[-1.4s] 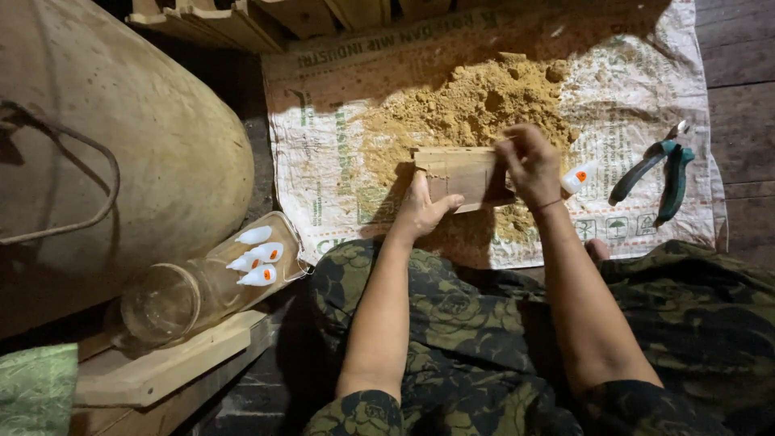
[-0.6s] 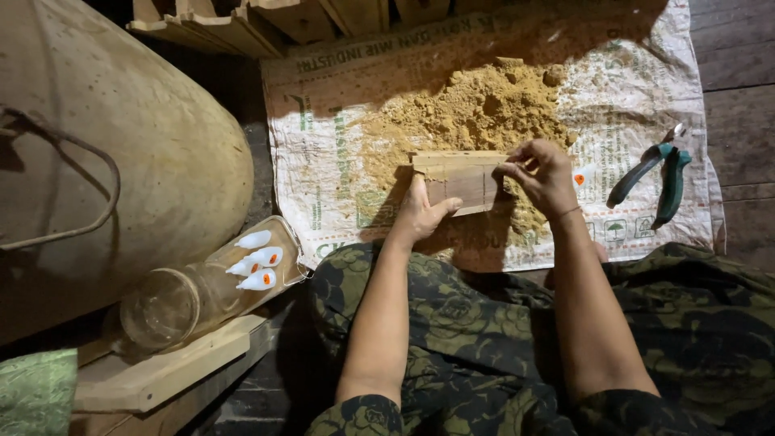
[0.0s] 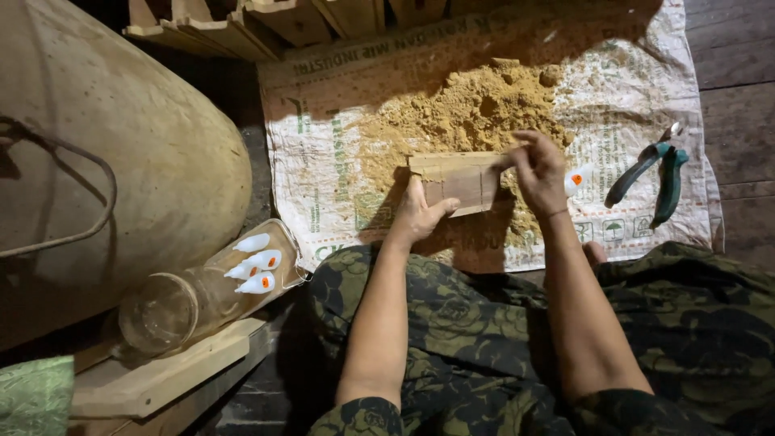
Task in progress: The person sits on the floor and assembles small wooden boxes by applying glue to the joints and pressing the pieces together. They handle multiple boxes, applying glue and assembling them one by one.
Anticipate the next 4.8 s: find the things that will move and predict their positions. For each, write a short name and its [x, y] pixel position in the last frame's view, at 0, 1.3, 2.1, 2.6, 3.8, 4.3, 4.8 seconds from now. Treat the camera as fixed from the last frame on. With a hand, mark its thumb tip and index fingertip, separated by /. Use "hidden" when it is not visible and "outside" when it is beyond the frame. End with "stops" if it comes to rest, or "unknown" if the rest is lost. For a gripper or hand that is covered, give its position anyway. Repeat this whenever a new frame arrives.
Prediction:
right hand: [504, 147]/[506, 135] [473, 164]/[475, 149] [526, 153]/[531, 154] [477, 148]/[471, 143] [536, 158]/[531, 154] [503, 155]/[508, 156] [482, 147]/[489, 140]

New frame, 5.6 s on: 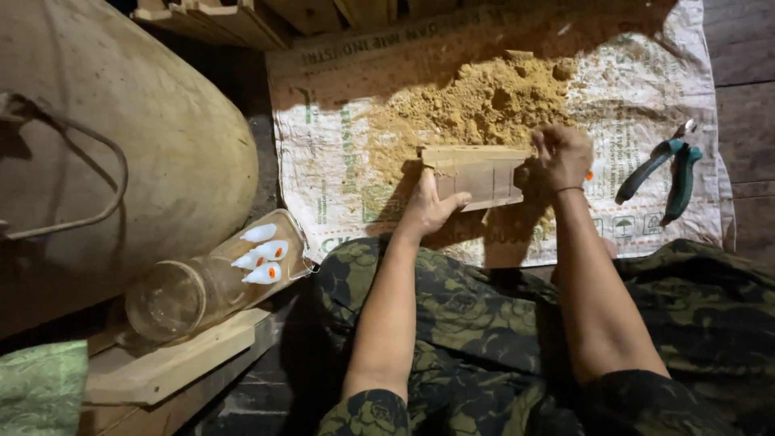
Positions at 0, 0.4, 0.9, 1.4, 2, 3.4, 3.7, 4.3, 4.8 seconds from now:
right hand: [533, 133]/[537, 132] [541, 140]/[545, 143] [458, 181]/[462, 165] [458, 179]/[461, 159] [455, 173]/[454, 151] [530, 202]/[534, 192] [567, 211]/[578, 203] [545, 210]/[561, 198] [575, 173]/[604, 167]

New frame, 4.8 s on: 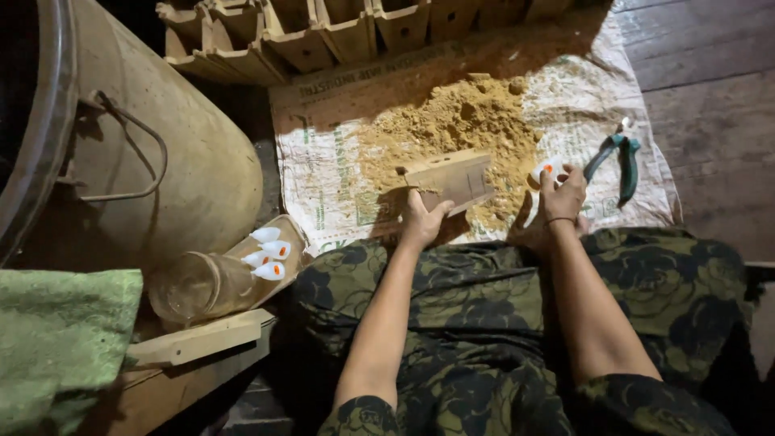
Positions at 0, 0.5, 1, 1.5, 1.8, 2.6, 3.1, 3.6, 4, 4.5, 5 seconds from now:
small wooden box: [451, 183] [447, 184] [450, 185] [448, 185] [448, 182] [436, 176] [438, 177] [438, 176] [440, 177] [444, 180] [446, 182]
small white glue bottle with orange label: [547, 171] [547, 171] [502, 175] [448, 187] [426, 184] [413, 186] [411, 187] [410, 187] [412, 187] [421, 185] [433, 181]
left hand: [452, 206]/[426, 193] [445, 204]/[422, 191] [447, 208]/[419, 196] [439, 212]/[428, 200] [447, 193]/[432, 195] [421, 165]/[430, 183] [428, 173]/[428, 185] [435, 182]/[428, 187] [440, 191]/[429, 192] [452, 200]/[439, 196] [446, 207]/[433, 186]
right hand: [544, 173]/[567, 166] [534, 178]/[550, 175] [495, 185]/[503, 180] [446, 197]/[452, 183] [428, 191]/[430, 178] [416, 193]/[415, 182] [415, 192]/[416, 183] [414, 193]/[415, 184] [417, 193]/[417, 185] [430, 192]/[426, 184] [440, 186]/[437, 180]

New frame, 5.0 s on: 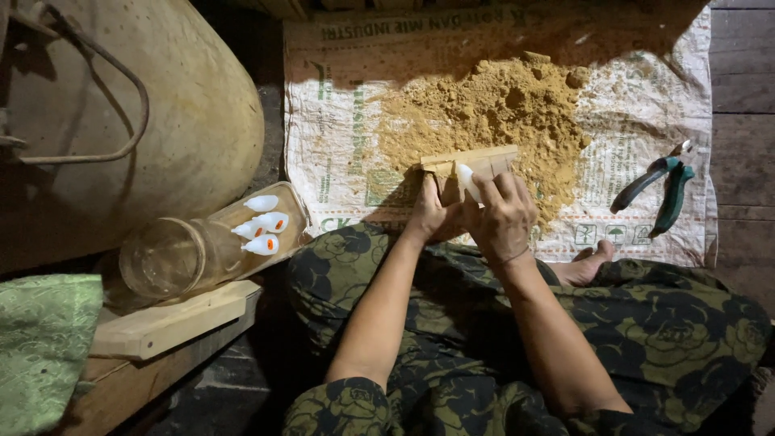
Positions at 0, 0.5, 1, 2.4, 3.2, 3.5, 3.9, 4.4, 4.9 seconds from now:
small white glue bottle with orange label: [469, 183] [482, 181] [493, 179] [523, 177] [548, 177] [510, 183] [474, 188] [485, 187] [545, 181]
left hand: [468, 206]/[457, 177] [469, 206]/[447, 174] [464, 210]/[450, 173] [465, 212]/[440, 183] [467, 214]/[440, 181] [487, 210]/[462, 170] [475, 207]/[453, 194] [476, 206]/[455, 185] [458, 214]/[445, 187]
right hand: [474, 188]/[473, 182] [489, 186]/[486, 180] [498, 185]/[497, 178] [525, 183]/[527, 176] [547, 184]/[552, 178] [514, 189]/[517, 185] [475, 194]/[480, 186] [487, 195]/[490, 188] [543, 186]/[552, 179]

